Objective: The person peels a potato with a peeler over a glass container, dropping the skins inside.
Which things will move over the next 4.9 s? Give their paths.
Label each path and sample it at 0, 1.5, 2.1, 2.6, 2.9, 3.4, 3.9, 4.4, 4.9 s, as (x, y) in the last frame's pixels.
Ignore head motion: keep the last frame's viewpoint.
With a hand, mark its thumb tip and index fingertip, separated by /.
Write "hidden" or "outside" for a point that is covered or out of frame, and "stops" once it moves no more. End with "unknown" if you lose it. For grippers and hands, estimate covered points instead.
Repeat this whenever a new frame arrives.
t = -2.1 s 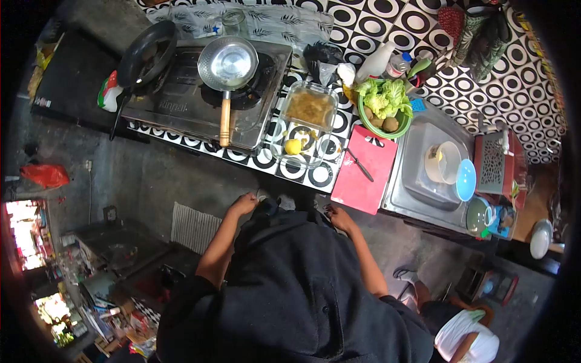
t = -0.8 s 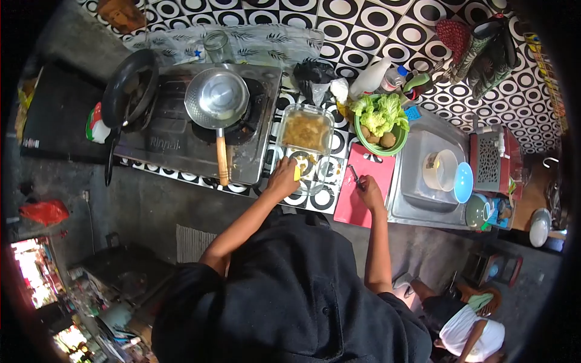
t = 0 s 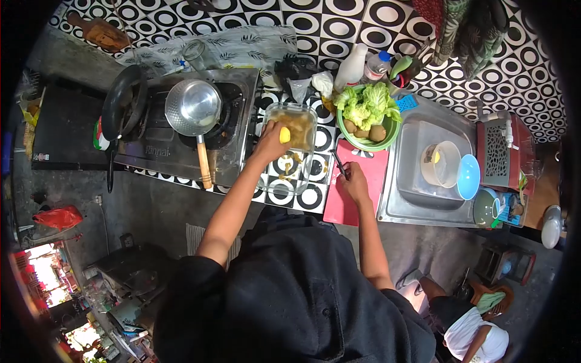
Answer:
partly peeled yellow potato: (284, 135) (283, 131) (280, 123) (281, 126) (280, 133) (282, 146) (275, 152) (266, 144) (273, 145)
black peeler: (340, 164) (339, 167) (340, 167) (338, 167) (337, 166) (305, 145) (288, 148) (279, 141) (284, 147)
left hand: (287, 144)/(284, 125) (282, 142)/(283, 122) (284, 122)/(282, 115) (274, 129)/(284, 118) (270, 133)/(281, 125) (270, 144)/(279, 138) (262, 152)/(269, 143) (252, 147)/(258, 130) (264, 154)/(263, 132)
right hand: (342, 176)/(346, 169) (343, 177)/(346, 170) (344, 177)/(347, 170) (342, 177)/(345, 171) (336, 174)/(339, 170) (310, 162)/(312, 157) (291, 152)/(289, 155) (276, 148)/(285, 149) (281, 153)/(291, 152)

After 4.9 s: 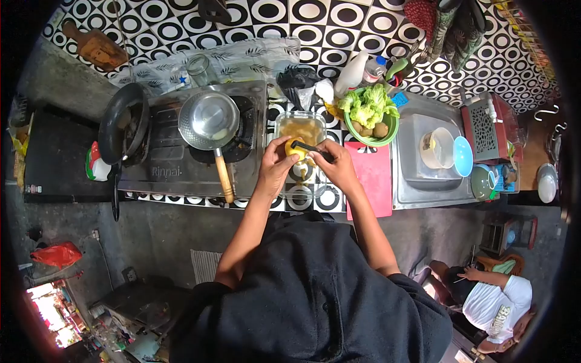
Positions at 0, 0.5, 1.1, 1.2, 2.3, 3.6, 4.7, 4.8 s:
partly peeled yellow potato: (295, 150) (302, 153) (321, 157) (326, 157) (340, 163) (341, 162) (336, 163) (333, 164)
black peeler: (310, 149) (316, 149) (331, 152) (335, 153) (349, 156) (351, 156) (345, 157) (342, 157)
left hand: (297, 156)/(290, 137) (306, 160)/(294, 141) (326, 163)/(310, 145) (330, 164)/(315, 146) (344, 170)/(328, 154) (346, 168)/(329, 152) (341, 170)/(325, 155) (339, 171)/(323, 157)
right hand: (311, 154)/(319, 152) (317, 156)/(324, 152) (334, 157)/(342, 153) (338, 157)/(345, 154) (353, 162)/(359, 157) (358, 163)/(362, 156) (351, 163)/(356, 157) (348, 164)/(353, 158)

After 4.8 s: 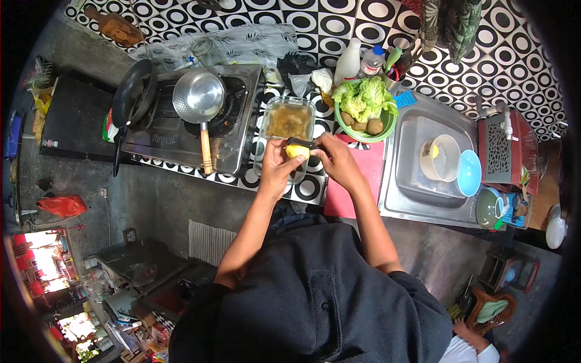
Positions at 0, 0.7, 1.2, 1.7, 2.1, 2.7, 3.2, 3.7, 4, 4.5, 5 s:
partly peeled yellow potato: (297, 149) (259, 135) (245, 127) (238, 125) (232, 135) (224, 143) (228, 147) (229, 147) (229, 146) (226, 147) (222, 147)
black peeler: (307, 143) (275, 131) (262, 124) (260, 117) (281, 120) (281, 123) stops
left hand: (302, 157)/(288, 140) (262, 142)/(252, 127) (247, 134)/(240, 118) (237, 135)/(233, 117) (233, 143)/(228, 127) (226, 153)/(219, 136) (232, 156)/(222, 139) (233, 156)/(222, 141) (233, 155)/(223, 140) (230, 155)/(220, 141) (226, 156)/(217, 141)
right hand: (312, 151)/(320, 146) (281, 139)/(286, 131) (268, 133)/(273, 125) (264, 127)/(269, 119) (287, 133)/(288, 123) (290, 128)/(285, 120) (290, 129)/(283, 118) (293, 127)/(285, 117) (292, 129)/(288, 117) (293, 133)/(284, 115) (292, 132)/(289, 117)

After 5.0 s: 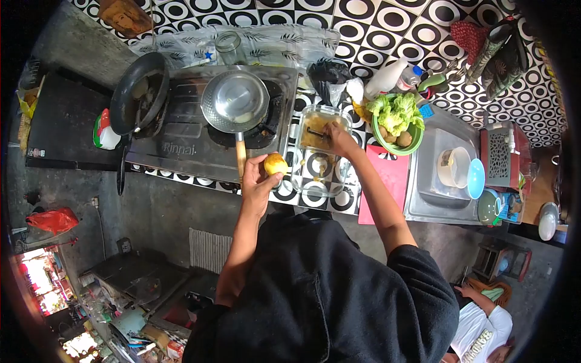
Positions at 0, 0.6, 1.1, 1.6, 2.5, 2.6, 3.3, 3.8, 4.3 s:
partly peeled yellow potato: (275, 164) (274, 161) (278, 163) (283, 168) (299, 159) (302, 160) (330, 153) (368, 158) (376, 160)
black peeler: (319, 133) (320, 129) (319, 128) (320, 129) (337, 117) (333, 129) (350, 131) (381, 153) (387, 156)
left hand: (281, 174)/(267, 157) (279, 170)/(267, 151) (283, 172)/(269, 155) (290, 177)/(275, 160) (304, 169)/(292, 151) (308, 172)/(294, 154) (328, 159)/(322, 141) (372, 169)/(360, 143) (382, 169)/(368, 147)
right hand: (326, 142)/(323, 127) (330, 134)/(326, 128) (330, 132)/(326, 127) (331, 134)/(327, 129) (345, 128)/(342, 118) (343, 135)/(339, 127) (355, 140)/(353, 126) (389, 164)/(382, 150) (397, 165)/(389, 150)

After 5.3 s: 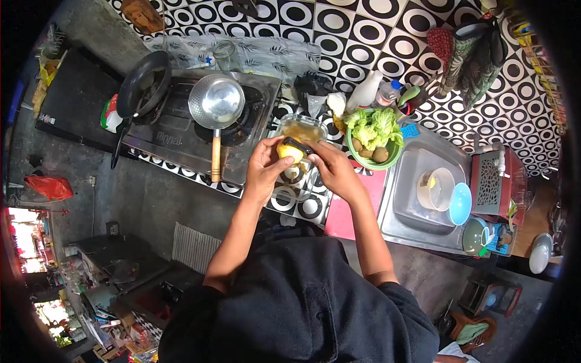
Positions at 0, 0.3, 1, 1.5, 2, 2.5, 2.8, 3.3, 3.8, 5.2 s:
partly peeled yellow potato: (290, 151) (281, 150) (257, 136) (249, 134) (249, 134) (275, 145) (289, 145) (265, 154) (265, 153) (245, 142)
black peeler: (301, 147) (288, 138) (268, 133) (257, 131) (257, 132) (282, 136) (311, 136) (275, 145) (271, 148) (246, 137)
left hand: (292, 157)/(284, 138) (282, 159)/(274, 140) (255, 142)/(255, 123) (246, 141)/(248, 122) (246, 142)/(249, 123) (274, 153)/(275, 136) (287, 152)/(287, 132) (268, 158)/(263, 138) (269, 158)/(265, 139) (247, 149)/(250, 131)
right hand: (311, 158)/(304, 141) (296, 149)/(293, 135) (274, 142)/(273, 127) (262, 141)/(262, 124) (263, 143)/(264, 125) (290, 146)/(289, 132) (317, 148)/(315, 135) (284, 152)/(276, 138) (281, 157)/(275, 142) (252, 147)/(250, 130)

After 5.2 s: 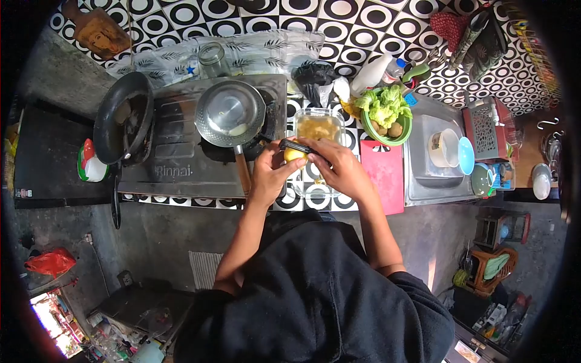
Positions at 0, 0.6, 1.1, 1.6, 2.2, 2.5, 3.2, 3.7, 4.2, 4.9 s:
partly peeled yellow potato: (294, 153) (330, 153) (357, 156) (376, 158) (388, 164) (384, 162) (353, 157) (318, 158) (300, 157) (326, 146)
black peeler: (300, 148) (341, 147) (368, 150) (387, 153) (398, 157) (396, 155) (361, 148) (325, 149) (308, 151) (337, 139)
left hand: (301, 161)/(295, 140) (338, 158)/(328, 137) (364, 160)/(352, 142) (384, 164)/(372, 143) (396, 169)/(385, 151) (391, 167)/(379, 148) (361, 162)/(349, 143) (326, 164)/(316, 145) (306, 163)/(298, 141) (331, 151)/(320, 135)
right hand: (311, 158)/(303, 139) (351, 157)/(347, 138) (379, 160)/(374, 143) (395, 162)/(391, 149) (405, 166)/(400, 153) (404, 164)/(400, 152) (372, 159)/(367, 144) (338, 161)/(333, 144) (321, 162)/(317, 145) (348, 150)/(345, 134)

